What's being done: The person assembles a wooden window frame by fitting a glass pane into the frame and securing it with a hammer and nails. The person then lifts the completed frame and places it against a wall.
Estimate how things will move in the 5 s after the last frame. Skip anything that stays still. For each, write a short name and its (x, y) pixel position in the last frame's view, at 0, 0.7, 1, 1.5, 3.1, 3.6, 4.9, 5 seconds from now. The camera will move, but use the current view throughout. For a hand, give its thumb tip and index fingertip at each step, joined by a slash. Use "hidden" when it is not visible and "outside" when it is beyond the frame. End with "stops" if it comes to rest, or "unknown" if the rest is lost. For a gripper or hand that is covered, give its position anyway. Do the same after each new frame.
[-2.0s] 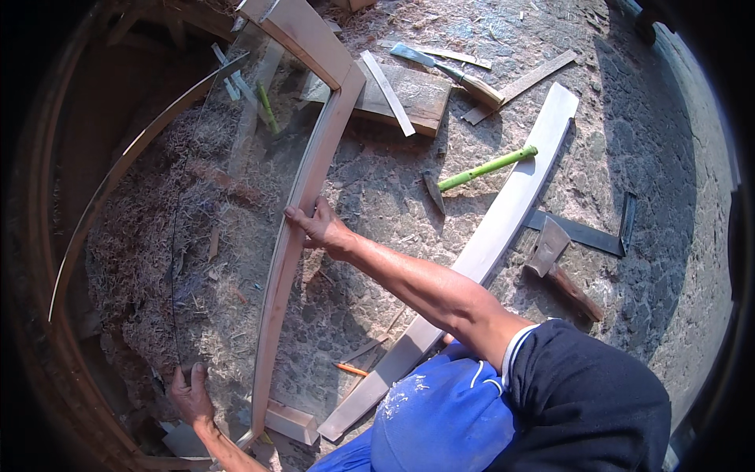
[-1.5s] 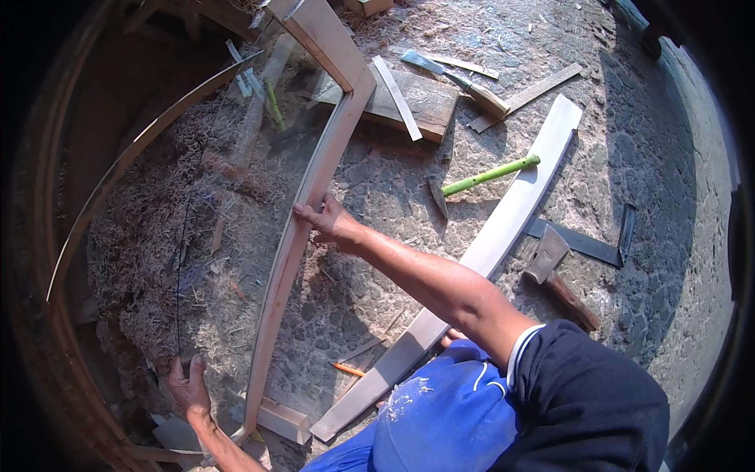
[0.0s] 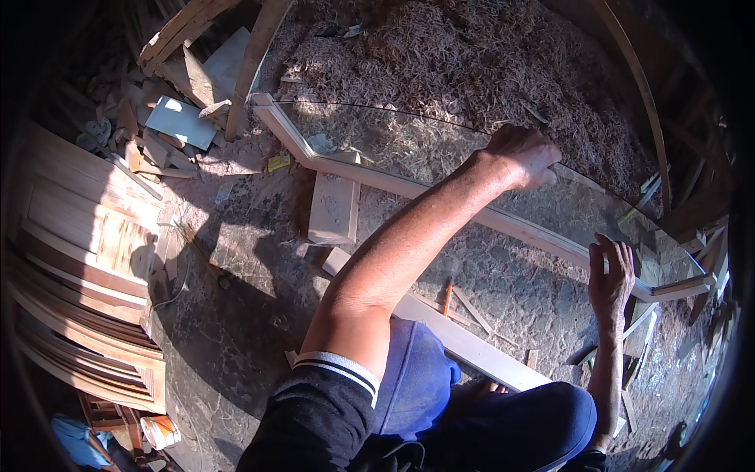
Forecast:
curved clear glass pane: (484, 177) (459, 168) (431, 160) (428, 165) (587, 234) (594, 237) (448, 178) (451, 176)
three-sided wooden window frame: (490, 219) (459, 207) (443, 203) (433, 199) (522, 250) (540, 251) (442, 180) (442, 181)
left hand: (552, 180)/(546, 166) (222, 100)/(228, 101) (245, 78)/(268, 84) (245, 92)/(262, 106) (532, 195)/(523, 187) (540, 192)/(527, 186) (260, 127)/(262, 124) (263, 128)/(264, 122)
right hand: (597, 249)/(599, 238) (559, 188)/(563, 164) (538, 182)/(546, 171) (537, 189)/(547, 191) (716, 277)/(704, 279) (721, 272)/(707, 272) (571, 214)/(580, 214) (576, 208)/(585, 207)

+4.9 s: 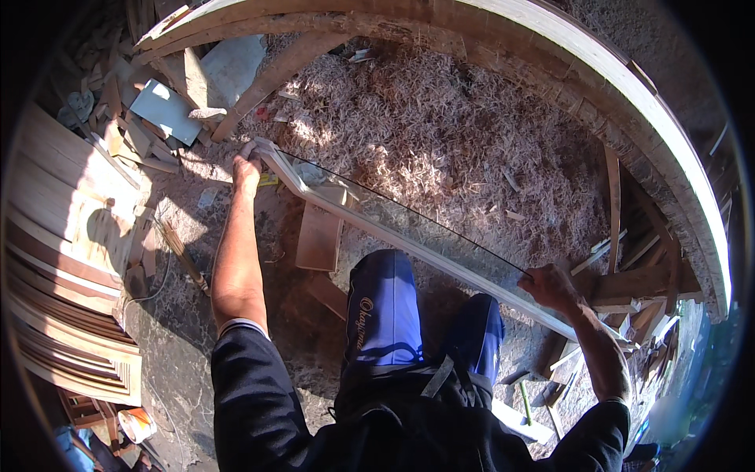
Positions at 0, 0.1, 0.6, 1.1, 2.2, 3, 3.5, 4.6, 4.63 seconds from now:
curved clear glass pane: (425, 236) (428, 236) (431, 234) (501, 261) (498, 269) (457, 248) (461, 244) (505, 261) (506, 262)
three-sided wooden window frame: (422, 253) (422, 252) (429, 257) (479, 273) (520, 296) (447, 265) (454, 269) (516, 294) (515, 293)
left hand: (256, 149)/(257, 144) (258, 149)/(259, 141) (260, 155)/(256, 141) (252, 162)/(247, 158) (403, 232)/(429, 229) (426, 244)/(455, 241) (430, 242)/(451, 241) (417, 232)/(434, 232) (418, 232)/(434, 233)
right hand: (518, 284)/(526, 283) (523, 282)/(531, 280) (536, 276)/(544, 274) (534, 274)/(544, 271) (525, 281)/(536, 275) (542, 284)/(549, 280) (544, 280)/(548, 275) (529, 268)/(539, 262) (529, 269)/(540, 263)

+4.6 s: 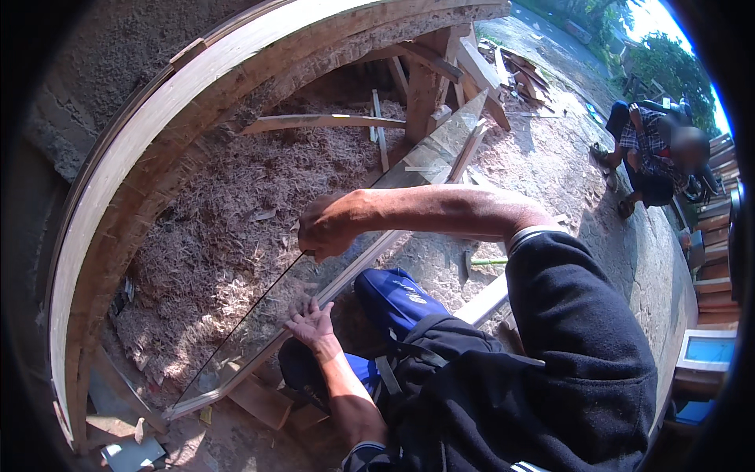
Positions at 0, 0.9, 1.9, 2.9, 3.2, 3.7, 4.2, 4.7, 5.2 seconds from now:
curved clear glass pane: (328, 260) (281, 313) (344, 243) (302, 290) (303, 291) (296, 294) (294, 304) (291, 298) (333, 256)
three-sided wooden window frame: (344, 278) (283, 342) (347, 271) (326, 296) (327, 293) (324, 293) (322, 296) (322, 292) (343, 275)
left hand: (280, 323)/(290, 304) (161, 410)/(162, 409) (156, 403)/(155, 406) (243, 353)/(248, 342) (237, 352)/(243, 331) (246, 352)/(256, 336) (248, 353)/(254, 338) (246, 352)/(255, 339) (231, 361)/(244, 346)
right hand: (319, 263)/(322, 245) (334, 246)/(336, 235) (318, 262)/(317, 248) (335, 242)/(330, 233) (340, 240)/(342, 229) (344, 236)/(346, 225) (347, 243)/(348, 232) (344, 242)/(344, 231) (330, 260)/(332, 244)

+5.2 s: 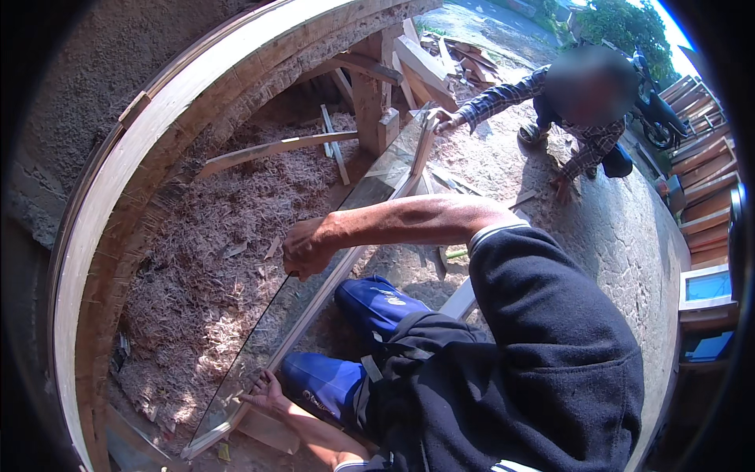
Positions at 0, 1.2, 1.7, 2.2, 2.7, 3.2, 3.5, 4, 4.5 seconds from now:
curved clear glass pane: (309, 277) (266, 332) (212, 353) (200, 345) (142, 331) (199, 304) (259, 252) (279, 303) (276, 320)
left hand: (235, 397)/(244, 379) (237, 393)/(242, 373) (219, 450)/(197, 410) (190, 437)/(191, 413) (96, 426)/(106, 405) (93, 320)/(118, 332) (233, 203)/(211, 242) (322, 235)/(298, 241) (325, 251)/(305, 254)
right hand: (304, 283)/(303, 267) (314, 255)/(315, 240) (289, 269)/(288, 255) (234, 315)/(225, 301) (235, 302)/(234, 303) (268, 255)/(254, 247) (294, 242)/(294, 200) (326, 275)/(309, 271) (316, 299)/(301, 303)

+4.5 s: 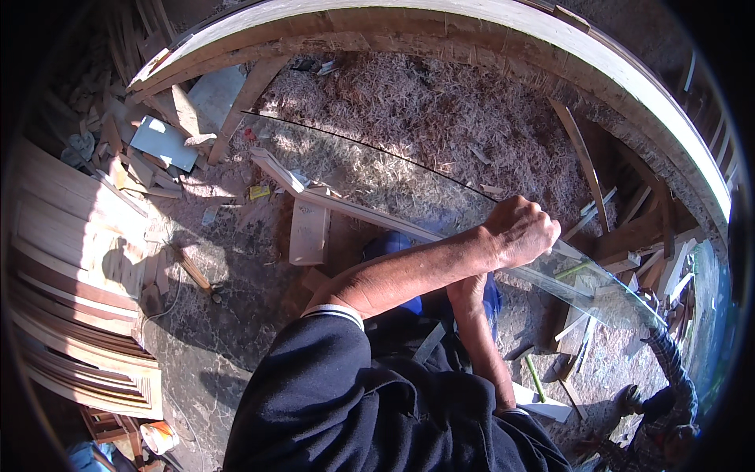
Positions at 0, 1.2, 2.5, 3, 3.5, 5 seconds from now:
curved clear glass pane: (454, 218) (527, 231) (533, 223) (530, 226) (469, 223) (459, 208)
left hand: (546, 250)/(538, 233) (516, 217)/(501, 202) (513, 203)/(496, 190) (506, 208)/(492, 195) (512, 227)/(501, 213) (543, 217)/(539, 213)
right hand: (481, 250)/(468, 236) (469, 222)/(462, 220) (465, 212)/(458, 212) (463, 216)/(459, 214) (471, 230)/(471, 219) (491, 246)/(464, 219)

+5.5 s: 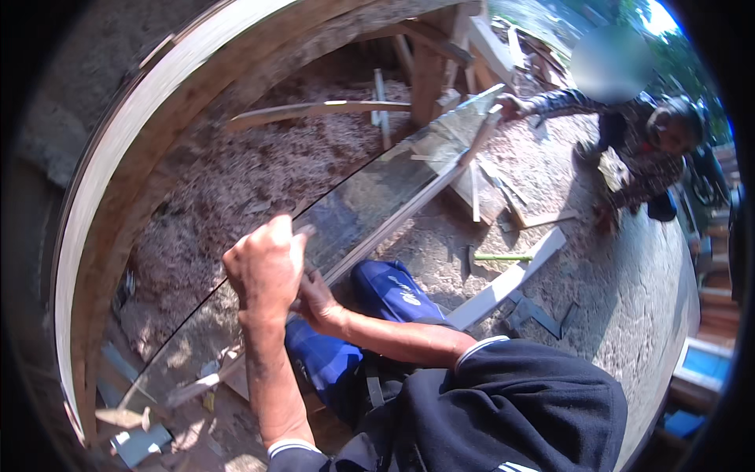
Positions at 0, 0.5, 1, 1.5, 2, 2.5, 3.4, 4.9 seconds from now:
curved clear glass pane: (313, 245) (321, 230) (270, 284) (269, 281) (262, 286) (272, 283) (263, 286) (276, 291)
left hand: (307, 231)/(284, 238) (297, 233)/(271, 239) (318, 220)/(300, 222) (310, 219)/(304, 220) (314, 213)/(307, 212) (309, 221)/(302, 224) (287, 266)/(276, 264) (319, 244)/(299, 246)
right hand: (293, 268)/(288, 268) (290, 270)/(290, 270) (315, 264)/(293, 268) (322, 269)/(293, 268) (325, 268)/(295, 269) (327, 263)/(299, 265) (337, 255)/(312, 252) (334, 269)/(304, 278)

